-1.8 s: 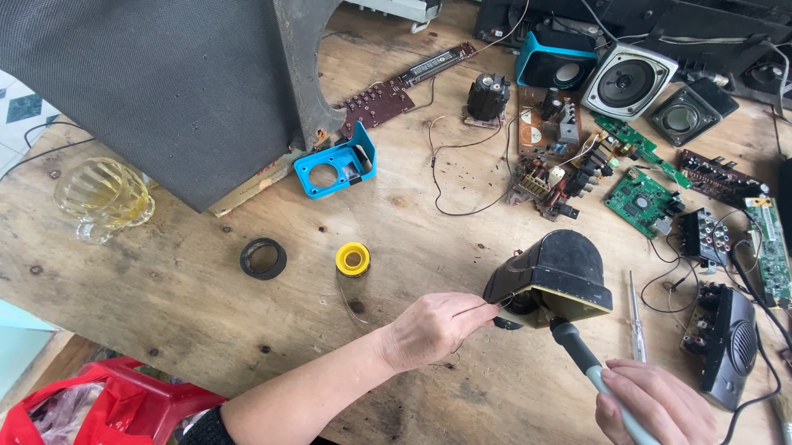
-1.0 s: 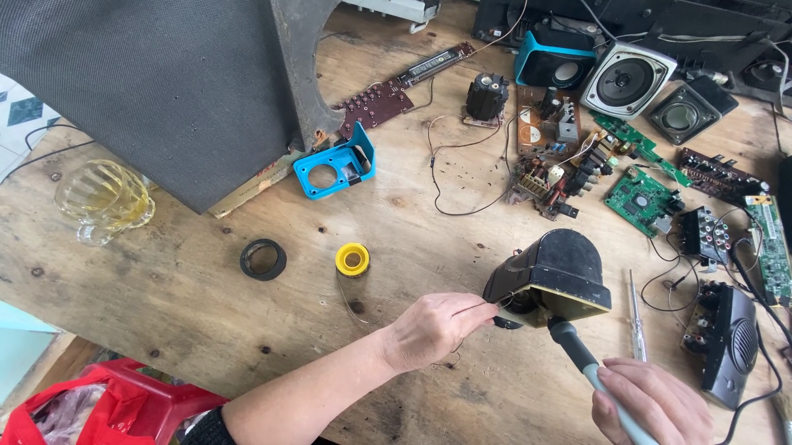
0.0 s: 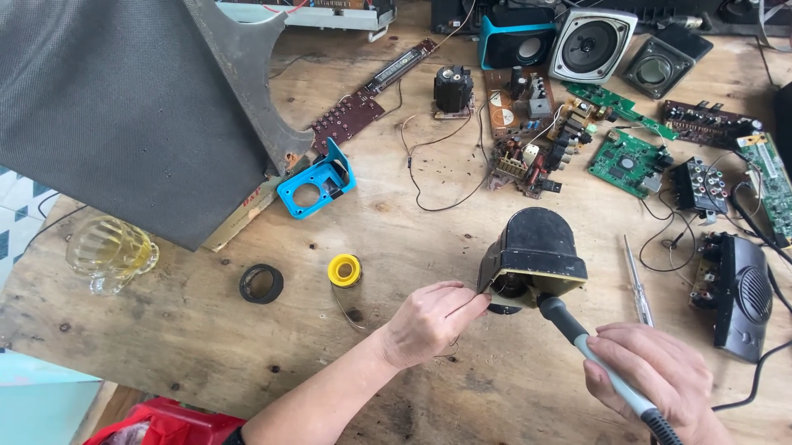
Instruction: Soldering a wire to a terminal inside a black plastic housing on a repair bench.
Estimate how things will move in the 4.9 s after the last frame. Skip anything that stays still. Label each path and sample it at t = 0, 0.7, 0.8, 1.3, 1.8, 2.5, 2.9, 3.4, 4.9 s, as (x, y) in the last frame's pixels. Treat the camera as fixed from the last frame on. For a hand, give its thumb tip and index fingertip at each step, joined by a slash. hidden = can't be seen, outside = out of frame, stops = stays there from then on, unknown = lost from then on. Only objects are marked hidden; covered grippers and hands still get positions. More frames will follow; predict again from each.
right hand: (586, 360)/(590, 344) (588, 360)/(592, 344) (587, 360)/(591, 344) (578, 367)/(585, 345) (584, 371)/(591, 352) (579, 370)/(588, 349) (570, 365)/(579, 344) (574, 360)/(580, 343) (581, 365)/(589, 349)

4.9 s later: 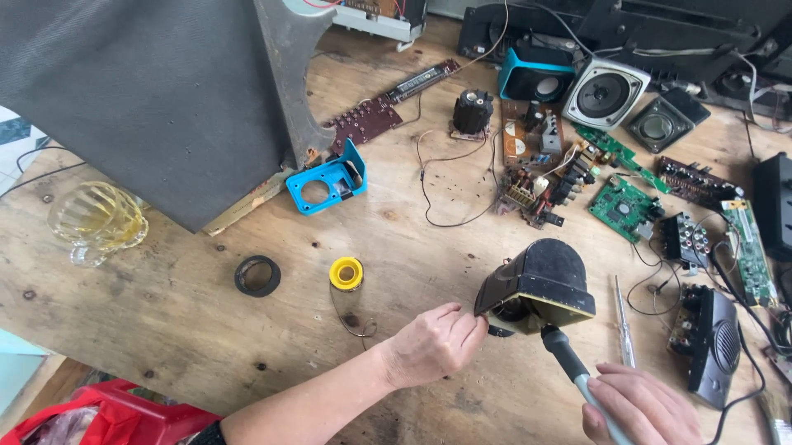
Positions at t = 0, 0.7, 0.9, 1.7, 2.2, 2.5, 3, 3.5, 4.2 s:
soldering iron with pale handle: (584, 383) (580, 379) (580, 378) (578, 379) (587, 383) (583, 381) (580, 377) (581, 370) (583, 367)
left hand: (472, 320)/(479, 322) (470, 319)/(478, 321) (471, 319)/(479, 320) (456, 309)/(460, 328) (472, 316)/(457, 327) (477, 315)/(463, 325) (481, 317)/(467, 328) (481, 317)/(469, 326) (477, 312)/(467, 320)
right hand: (580, 398)/(588, 384) (582, 393)/(586, 379) (581, 393)/(586, 379) (581, 393)/(584, 379) (592, 400)/(595, 382) (589, 396)/(592, 379) (583, 392)/(588, 378) (577, 396)/(587, 365) (603, 409)/(590, 380)

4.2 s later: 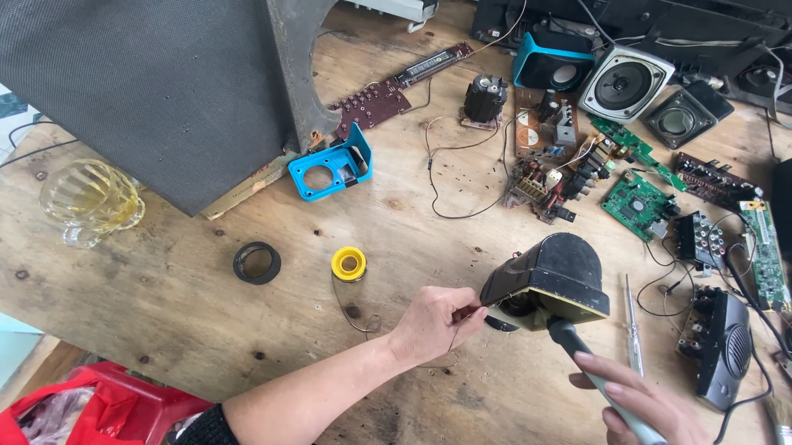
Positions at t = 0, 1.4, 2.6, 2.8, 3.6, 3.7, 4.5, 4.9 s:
soldering iron with pale handle: (594, 371) (589, 367) (593, 369) (593, 367) (593, 367) (591, 364) (588, 325) (586, 325)
right hand: (613, 414)/(602, 384) (605, 402)/(596, 379) (640, 406)/(592, 371) (655, 416)/(592, 371) (627, 406)/(597, 368) (619, 399)/(604, 371) (610, 365)/(636, 339) (604, 353)/(632, 326)

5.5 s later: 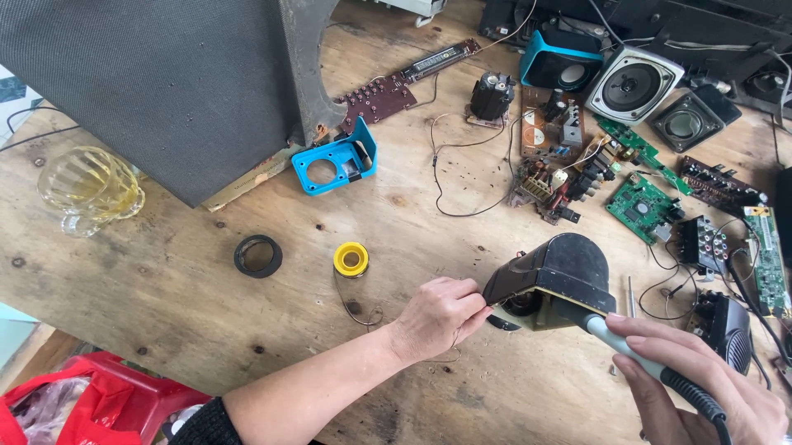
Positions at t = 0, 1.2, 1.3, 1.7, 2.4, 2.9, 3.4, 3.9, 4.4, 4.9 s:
right hand: (619, 350)/(625, 339) (591, 346)/(623, 332) (595, 347)/(619, 333) (602, 345)/(615, 335) (602, 352)/(614, 334) (604, 355)/(620, 339) (615, 363)/(618, 349) (607, 359)/(607, 346) (605, 361)/(607, 350) (608, 369)/(605, 349)

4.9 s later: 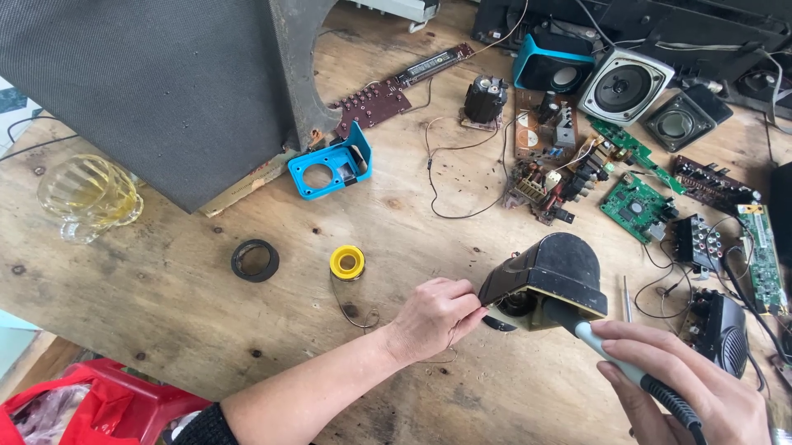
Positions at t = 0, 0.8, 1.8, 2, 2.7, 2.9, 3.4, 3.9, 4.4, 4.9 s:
right hand: (599, 366)/(596, 347) (602, 372)/(601, 348) (612, 371)/(607, 354) (609, 368)/(605, 352) (610, 369)/(607, 349) (608, 368)/(605, 349) (601, 360)/(602, 344) (590, 359)/(610, 339) (598, 365)/(602, 347) (599, 371)/(605, 348)

